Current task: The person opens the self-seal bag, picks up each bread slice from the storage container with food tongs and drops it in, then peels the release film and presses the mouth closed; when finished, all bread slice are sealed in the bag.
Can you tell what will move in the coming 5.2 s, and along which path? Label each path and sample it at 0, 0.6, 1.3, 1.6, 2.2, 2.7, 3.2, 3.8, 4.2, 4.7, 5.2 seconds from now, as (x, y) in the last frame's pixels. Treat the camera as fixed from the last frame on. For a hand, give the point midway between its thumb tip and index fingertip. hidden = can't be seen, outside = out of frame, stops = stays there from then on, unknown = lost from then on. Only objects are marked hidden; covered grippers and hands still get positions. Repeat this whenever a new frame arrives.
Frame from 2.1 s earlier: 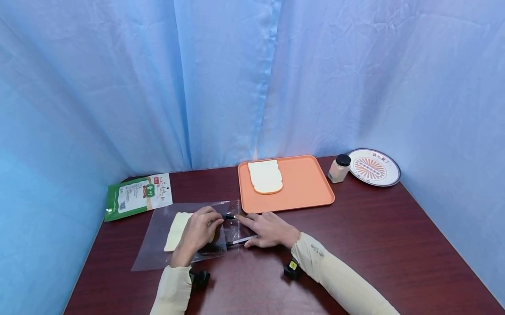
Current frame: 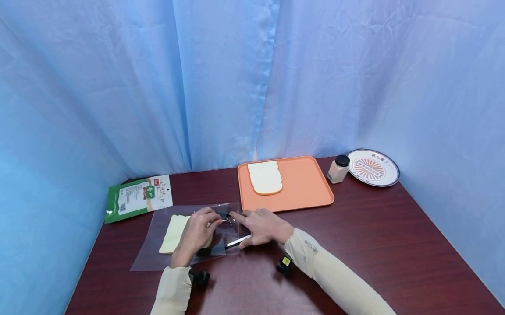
metal tongs with black tips: (245, 229) (258, 226) (281, 216) (287, 212) (292, 207) (286, 207) (281, 208) (280, 209) (282, 209) (287, 207) (292, 205)
right hand: (238, 229) (255, 224) (281, 214) (287, 210) (293, 204) (287, 205) (282, 205) (282, 206) (283, 206) (288, 205) (293, 204)

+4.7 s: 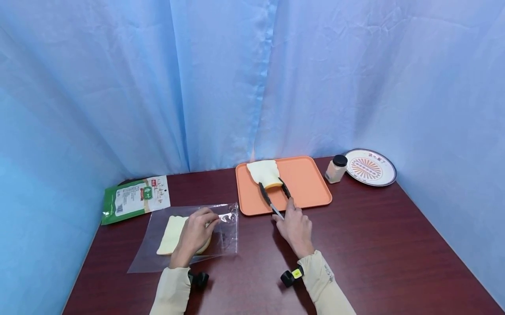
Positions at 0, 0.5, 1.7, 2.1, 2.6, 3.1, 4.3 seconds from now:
metal tongs with black tips: (285, 207) (290, 205) (303, 222) (306, 230) (309, 243) (301, 252) (279, 242)
white bread slice: (265, 174) (266, 171) (264, 191) (263, 199) (261, 215) (252, 227) (230, 231)
right hand: (286, 205) (291, 204) (305, 222) (309, 231) (310, 244) (304, 252) (282, 241)

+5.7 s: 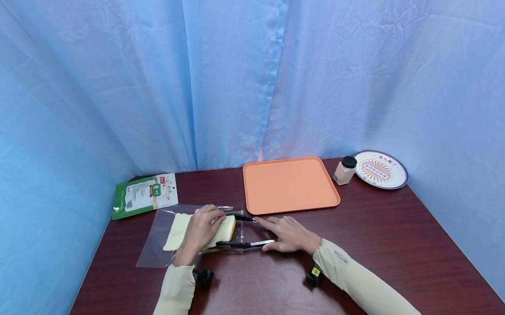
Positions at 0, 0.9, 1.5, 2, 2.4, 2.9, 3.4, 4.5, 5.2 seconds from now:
metal tongs with black tips: (258, 233) (255, 231) (253, 231) (257, 234) (259, 236) (253, 237) (252, 238) (251, 237) (247, 241)
white bread slice: (215, 228) (210, 225) (208, 228) (211, 235) (213, 234) (208, 232) stops
right hand: (262, 232) (257, 230) (256, 230) (260, 234) (261, 236) (257, 236) (255, 237) stops

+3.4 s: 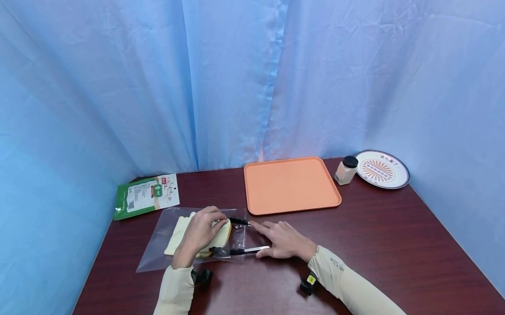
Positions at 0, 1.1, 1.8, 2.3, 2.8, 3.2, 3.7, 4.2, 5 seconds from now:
metal tongs with black tips: (253, 238) (252, 237) (249, 241) (253, 244) (252, 246) (256, 250) (266, 246) (268, 245) (262, 246)
white bread slice: (208, 233) (207, 231) (206, 233) (210, 232) (210, 235) (212, 243) (218, 243) (220, 242) (215, 238)
right hand: (256, 237) (256, 236) (254, 240) (257, 243) (257, 246) (261, 251) (270, 246) (271, 245) (265, 246)

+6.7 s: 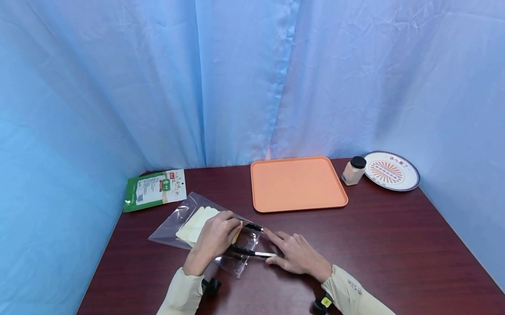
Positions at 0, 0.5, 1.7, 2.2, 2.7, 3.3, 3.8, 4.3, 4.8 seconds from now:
metal tongs with black tips: (264, 243) (260, 243) (247, 240) (246, 236) (247, 237) (262, 239) (286, 246) (318, 242) (352, 238)
white bread slice: (217, 228) (212, 229) (205, 229) stops
right hand: (268, 243) (265, 243) (253, 239) (251, 234) (251, 236) (266, 238) (289, 244) (319, 240) (354, 236)

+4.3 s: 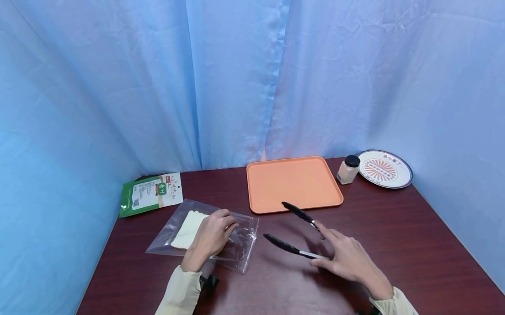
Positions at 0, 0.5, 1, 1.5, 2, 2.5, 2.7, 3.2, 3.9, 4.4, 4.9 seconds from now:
metal tongs with black tips: (313, 241) (347, 235) (376, 234) (389, 232) (392, 225) stops
left hand: (241, 224) (241, 223) (241, 223) (241, 222) (241, 222) (240, 223) (241, 222) (241, 224) (241, 226) (241, 225) (236, 213)
right hand: (315, 239) (349, 234) (376, 230) (389, 229) (394, 222) (392, 221) (391, 222) (378, 210) (299, 211) (277, 216) (270, 221)

